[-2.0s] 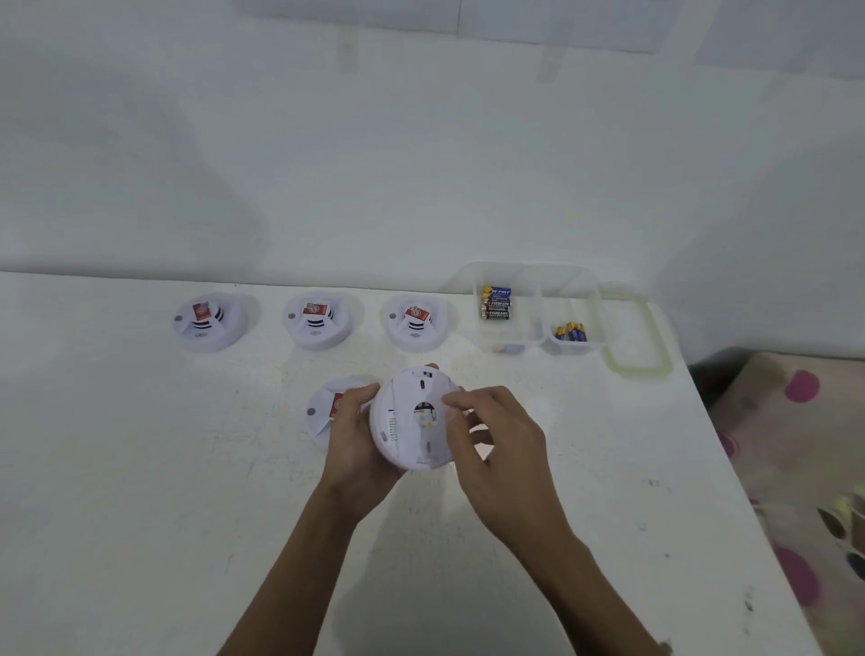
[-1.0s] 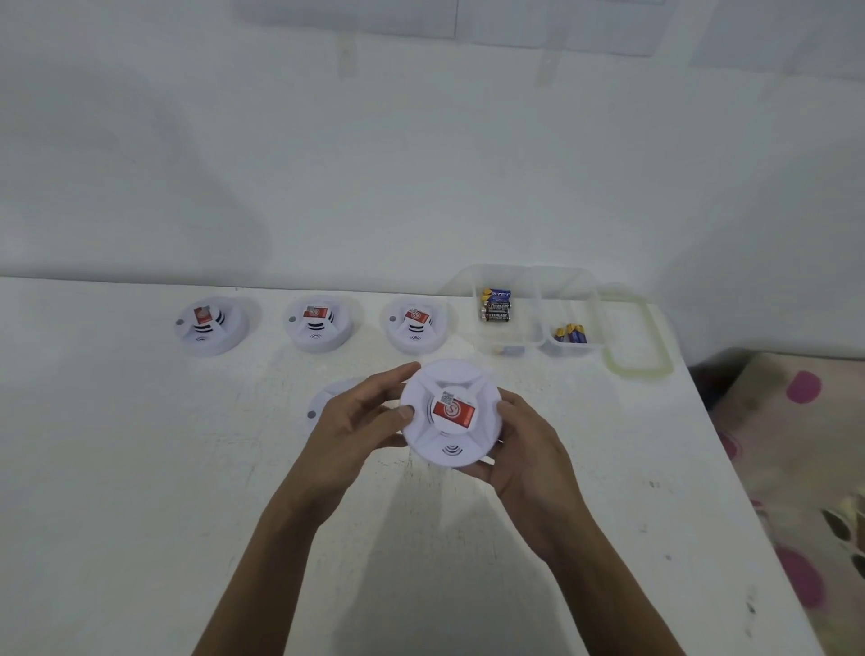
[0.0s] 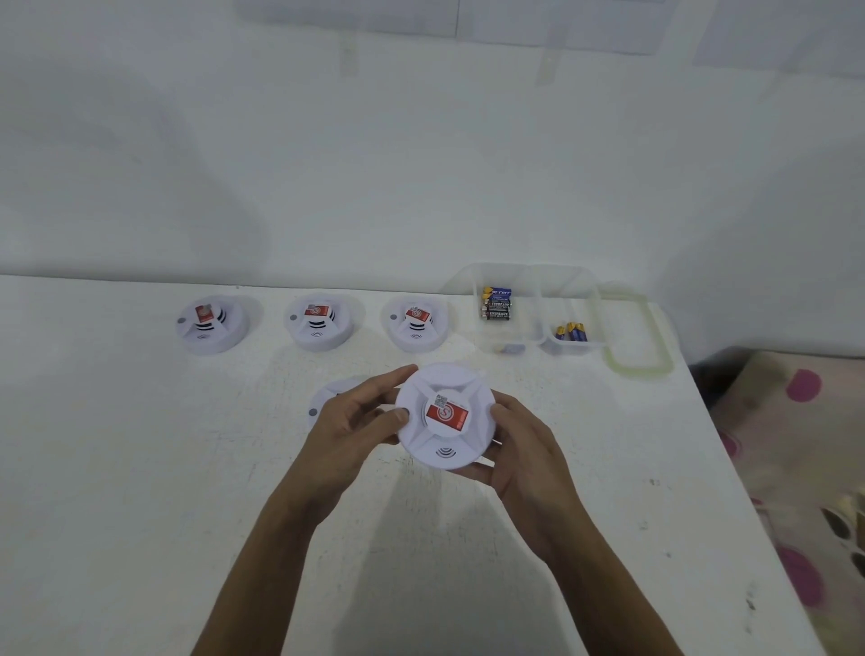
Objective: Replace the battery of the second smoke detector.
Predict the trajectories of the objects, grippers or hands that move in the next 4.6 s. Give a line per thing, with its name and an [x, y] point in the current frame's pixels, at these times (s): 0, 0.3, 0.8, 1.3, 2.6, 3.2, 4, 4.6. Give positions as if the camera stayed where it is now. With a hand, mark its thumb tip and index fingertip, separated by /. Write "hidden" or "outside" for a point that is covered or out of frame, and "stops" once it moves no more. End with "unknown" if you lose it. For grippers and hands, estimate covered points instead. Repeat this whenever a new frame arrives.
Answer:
white round smoke detector: [445, 415] [445, 416] [442, 418] [437, 421] [270, 401] [199, 410] [207, 419] [207, 419]
left hand: [405, 405]/[415, 370] [407, 407]/[415, 373] [404, 413]/[414, 374] [399, 413]/[405, 379] [222, 401]/[231, 383] [160, 412]/[167, 392] [160, 413]/[166, 392] [341, 337]/[349, 320]
right hand: [490, 410]/[469, 396] [488, 411]/[468, 397] [487, 414]/[467, 398] [483, 414]/[462, 399] [312, 394]/[318, 387] [235, 420]/[230, 404] [255, 411]/[260, 390] [409, 338]/[420, 323]

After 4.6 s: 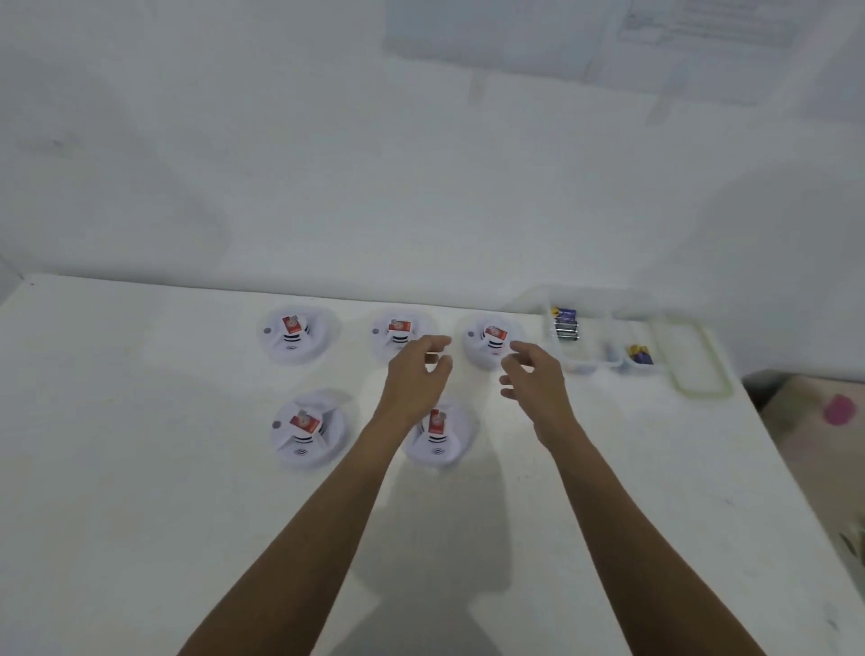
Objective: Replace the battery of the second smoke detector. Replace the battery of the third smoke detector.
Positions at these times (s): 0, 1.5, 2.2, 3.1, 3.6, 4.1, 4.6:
white round smoke detector: [493, 341] [531, 415] [477, 443] [463, 448] [468, 448] [472, 444] [468, 435]
white mounting plate: hidden [562, 412] [498, 441] [481, 452] [487, 450] [489, 444] [489, 436]
left hand: [446, 354]/[449, 337] [518, 389]/[529, 384] [444, 401]/[505, 403] [442, 429]/[487, 417] [445, 423]/[493, 413] [444, 409]/[490, 411] [476, 422]/[462, 394]
right hand: [507, 357]/[510, 342] [576, 425]/[562, 405] [463, 467]/[513, 398] [445, 470]/[493, 408] [449, 466]/[496, 400] [457, 448]/[504, 392] [449, 455]/[499, 400]

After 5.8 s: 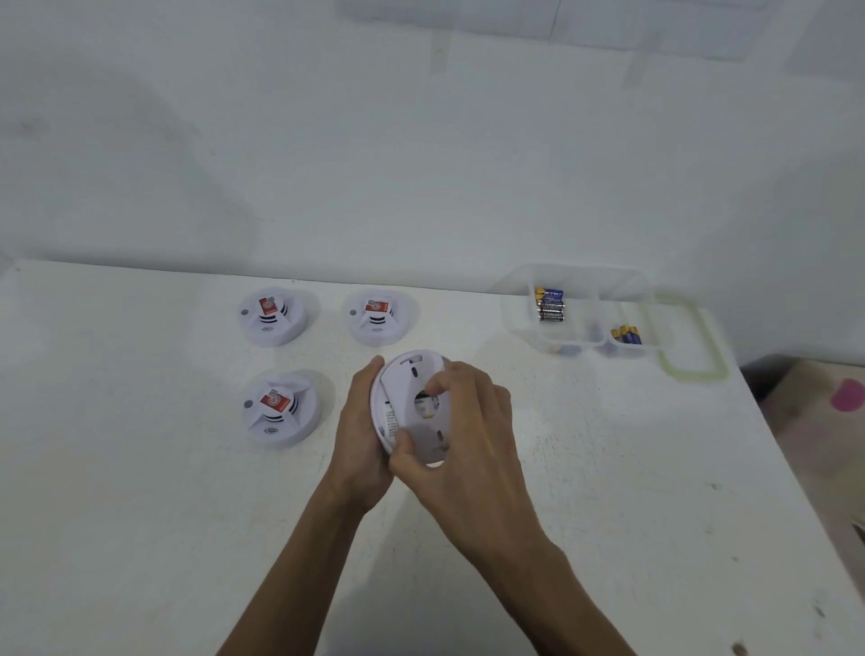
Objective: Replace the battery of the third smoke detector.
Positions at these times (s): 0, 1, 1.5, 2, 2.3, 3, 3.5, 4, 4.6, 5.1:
white round smoke detector: [415, 407] [418, 411] [420, 419] [406, 417] [403, 417] [408, 424] [415, 426] stops
white mounting plate: [426, 404] [430, 406] [432, 399] [512, 396] [518, 434] [498, 466] hidden hidden [521, 482] [521, 482]
left hand: [391, 383]/[422, 363] [374, 381]/[415, 369] [398, 367]/[427, 365] [377, 371]/[435, 379] [381, 376]/[437, 379] [387, 378]/[438, 383] [377, 387]/[432, 385] [373, 388]/[424, 382] [373, 378]/[430, 373] [372, 385]/[425, 380]
right hand: [386, 434]/[430, 375] [410, 418]/[445, 373] [462, 384]/[446, 377] [540, 390]/[530, 381] [523, 434]/[525, 450] [506, 437]/[502, 435] [440, 412]/[446, 415] [428, 400]/[442, 395] [427, 387]/[449, 386] [447, 390]/[442, 397]

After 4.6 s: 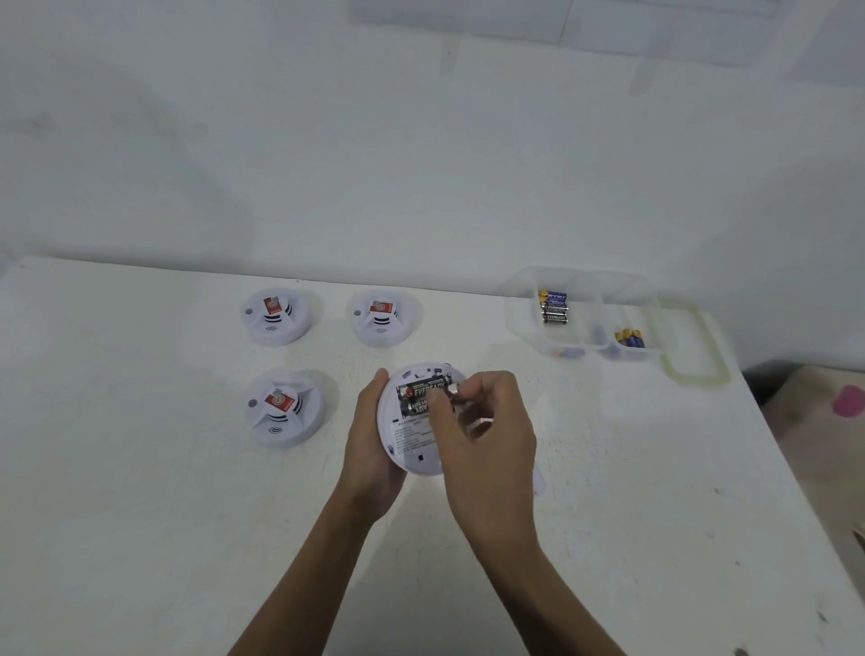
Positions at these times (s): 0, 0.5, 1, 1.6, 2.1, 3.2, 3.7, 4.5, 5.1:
white round smoke detector: [423, 418] [421, 423] [424, 435] [428, 440] [444, 435] [552, 430] [562, 422] [558, 421] [538, 423]
black AA battery: [424, 404] hidden hidden hidden [500, 379] [629, 323] [612, 337] hidden hidden
black AA battery: [423, 388] [419, 390] [413, 401] [426, 402] [482, 369] [630, 314] [610, 316] stops
left hand: [380, 379]/[437, 374] [378, 386]/[432, 381] [397, 391]/[438, 409] [416, 390]/[431, 385] [418, 395]/[461, 397] [515, 387]/[572, 391] [537, 377]/[577, 389] [543, 383]/[572, 389] [507, 378]/[545, 382]
right hand: [435, 389]/[457, 387] [456, 391]/[450, 398] [421, 402]/[403, 396] [423, 411]/[417, 398] [477, 380]/[459, 374] [628, 311]/[617, 303] [616, 305]/[602, 300] [575, 339]/[571, 342] [566, 317]/[554, 307]

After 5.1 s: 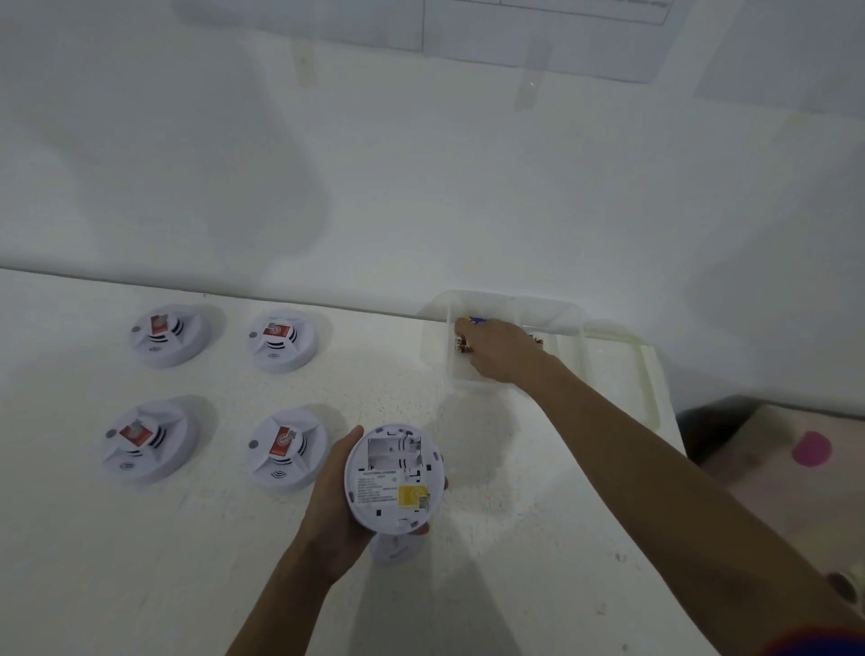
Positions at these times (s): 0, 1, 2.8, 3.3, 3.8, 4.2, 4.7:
white round smoke detector: [395, 479] [383, 480] [226, 492] [237, 480] [215, 484] [232, 475] [232, 466]
black AA battery: [464, 342] [470, 358] [226, 451] [207, 447] [220, 441] [235, 433] [237, 427]
blue and yellow AA battery: hidden [469, 354] hidden [246, 444] [264, 439] [233, 435] [230, 443]
left hand: [363, 427]/[417, 430] [362, 445]/[412, 440] [214, 433]/[238, 450] [204, 423]/[250, 428] [200, 425]/[222, 437] [208, 420]/[256, 430] [203, 415]/[249, 423]
right hand: [479, 348]/[469, 337] [490, 359]/[475, 360] [247, 493]/[205, 442] [205, 485]/[184, 443] [246, 461]/[210, 440] [209, 436]/[237, 380] [218, 447]/[253, 431]

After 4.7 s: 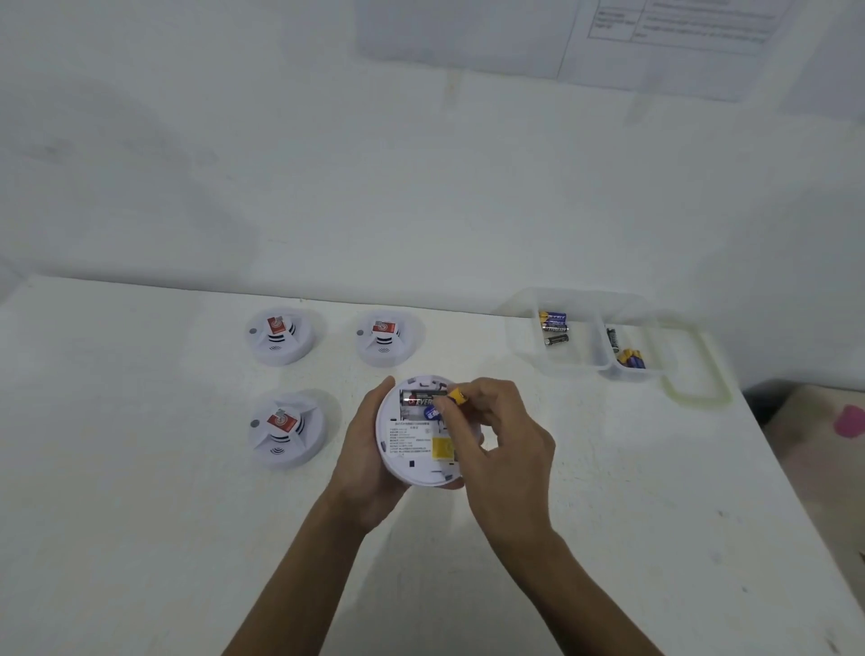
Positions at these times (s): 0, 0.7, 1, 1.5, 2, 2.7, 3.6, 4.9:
white mounting plate: [523, 509] [523, 509] [523, 509] [523, 509] [511, 465] [498, 419] [436, 434] [437, 430]
blue and yellow AA battery: [445, 403] [422, 408] [423, 413] [422, 420] [424, 425] [430, 422] hidden hidden
left hand: [386, 390]/[442, 390] [390, 426]/[423, 401] [398, 400]/[421, 401] [401, 397]/[447, 399] [401, 398]/[453, 407] [411, 392]/[449, 392] [394, 399]/[445, 406] [391, 398]/[426, 386]
right hand: [442, 405]/[457, 394] [433, 412]/[449, 404] [428, 424]/[445, 417] [514, 439]/[520, 430] [504, 474]/[526, 465] [481, 423]/[496, 413] [399, 443]/[432, 420] [397, 424]/[438, 390]

